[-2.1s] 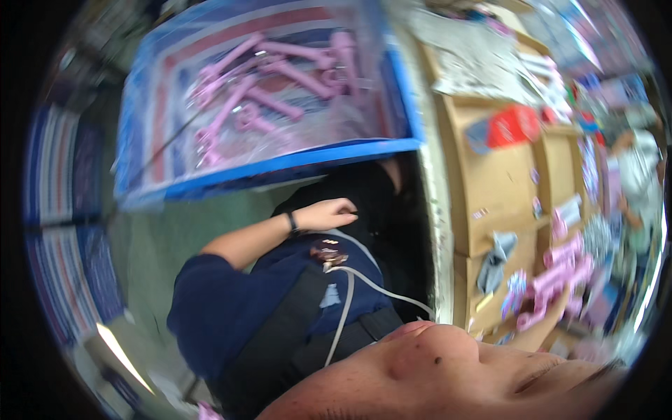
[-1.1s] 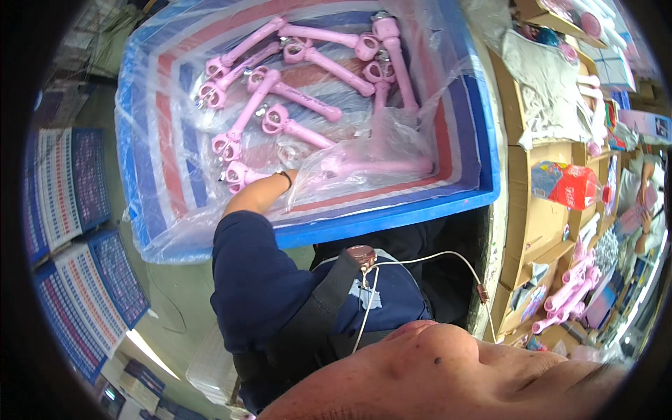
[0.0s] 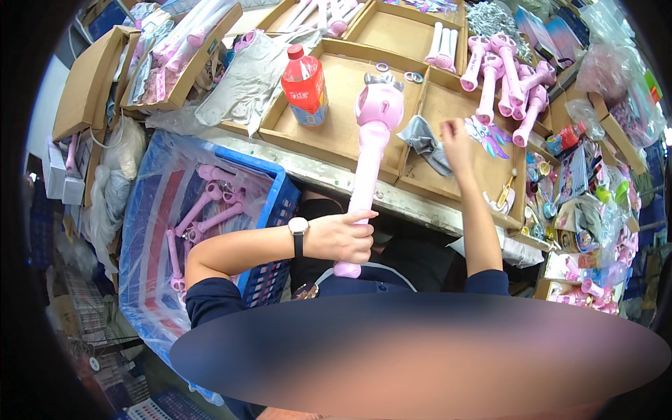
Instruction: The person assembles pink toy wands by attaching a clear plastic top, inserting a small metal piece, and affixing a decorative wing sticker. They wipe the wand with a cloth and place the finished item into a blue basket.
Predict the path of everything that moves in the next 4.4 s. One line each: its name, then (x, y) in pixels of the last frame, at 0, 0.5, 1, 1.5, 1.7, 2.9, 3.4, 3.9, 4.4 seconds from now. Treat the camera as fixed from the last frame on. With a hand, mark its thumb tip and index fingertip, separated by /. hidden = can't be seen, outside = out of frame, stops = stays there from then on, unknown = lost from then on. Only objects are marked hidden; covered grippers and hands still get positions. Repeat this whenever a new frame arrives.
pink toy wand with silver crown: (368, 168) (360, 180) (364, 188) (373, 188) (391, 188) (410, 192) (412, 173) (288, 205) (333, 222)
small grey-blue wiping cloth: (424, 143) (399, 116) (366, 156) (355, 172) (347, 176) (374, 206) (391, 206) (368, 227) (355, 225)
left hand: (355, 248)/(358, 249) (359, 251)/(364, 248) (363, 252)/(367, 249) (378, 266)/(381, 266) (385, 270)/(388, 268) (383, 276)/(398, 273) (374, 234)/(375, 199) (248, 207)/(261, 169) (335, 238)/(331, 190)
right hand: (439, 123)/(443, 124) (402, 114)/(404, 110) (381, 148)/(388, 146) (373, 148)/(367, 145) (390, 153)/(377, 145) (392, 200)/(390, 178) (390, 206)/(394, 189) (365, 247)/(366, 231) (347, 248)/(351, 227)

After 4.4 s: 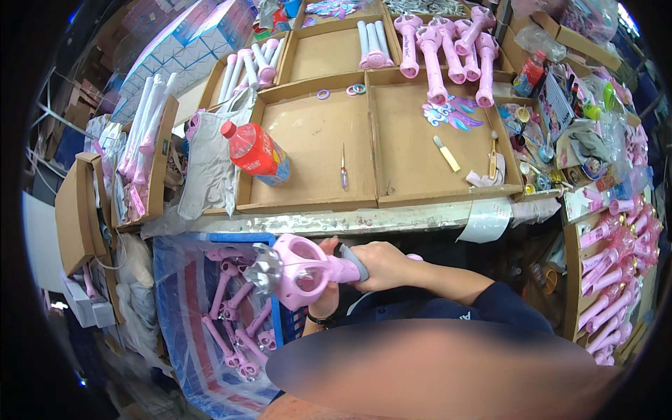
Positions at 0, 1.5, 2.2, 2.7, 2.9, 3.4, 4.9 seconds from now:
pink toy wand with silver crown: (331, 269) (336, 269) (338, 285) (330, 307) (288, 304) (294, 334) (352, 278)
small grey-blue wiping cloth: (354, 262) (360, 266) (363, 278) (371, 294) (385, 276) (390, 228) (343, 229)
left hand: (335, 286)/(317, 241) (350, 286)/(341, 241) (357, 314)/(354, 256) (339, 351)/(347, 282) (256, 343)/(251, 282) (293, 371)/(264, 335) (336, 228)/(369, 219)
right hand: (355, 285)/(351, 265) (355, 289)/(350, 268) (358, 303)/(347, 270) (370, 318)/(361, 292) (390, 291)/(384, 274) (381, 230)/(369, 232) (350, 225)/(338, 217)

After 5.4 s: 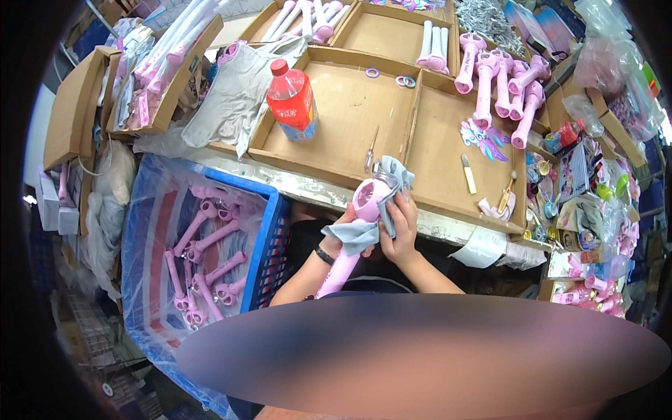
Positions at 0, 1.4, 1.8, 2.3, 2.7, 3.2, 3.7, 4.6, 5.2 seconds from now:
pink toy wand with silver crown: (353, 239) (342, 226) (377, 214) (383, 222) (382, 226) (380, 225) (367, 239) (341, 226) (354, 232)
small grey-blue wiping cloth: (380, 205) (356, 194) (402, 201) (406, 208) (408, 209) (409, 209) (397, 203) (456, 185) (443, 181)
left hand: (341, 201)/(380, 215) (345, 194)/(357, 175) (388, 230)/(370, 194) (375, 245)/(383, 209) (379, 243)/(388, 207) (383, 240)/(388, 206) (385, 239)/(392, 213) (350, 234)/(356, 205) (365, 252)/(354, 200)
right hand: (379, 221)/(387, 201) (357, 206)/(348, 182) (409, 190)/(401, 177) (413, 197)/(408, 188) (414, 196)/(409, 187) (413, 198)/(410, 187) (403, 194)/(403, 184) (485, 179)/(473, 169) (473, 180)/(461, 170)

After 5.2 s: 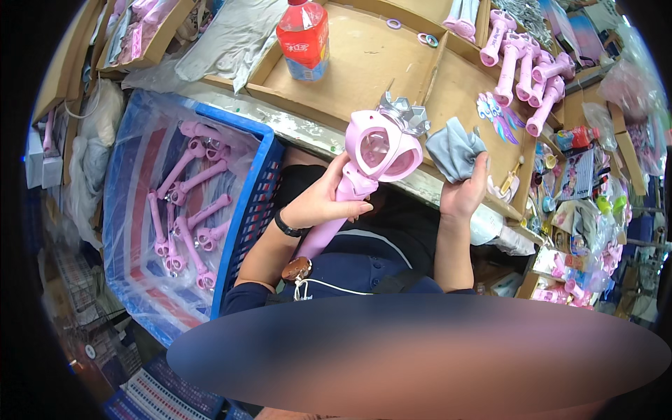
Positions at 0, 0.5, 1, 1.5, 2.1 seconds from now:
pink toy wand with silver crown: (354, 187) (362, 188) (367, 177) (366, 183) (371, 181)
small grey-blue wiping cloth: (455, 149) (429, 146) (425, 158) (426, 174) hidden
left hand: (363, 210)/(358, 151) (357, 181)/(344, 132) (380, 198)/(357, 135) (365, 216)/(351, 139) (372, 209)/(365, 143)
right hand: (486, 155)/(476, 142) (431, 153)/(405, 133) (417, 167)/(410, 135) (406, 194)/(418, 142) (426, 158)/(409, 140)

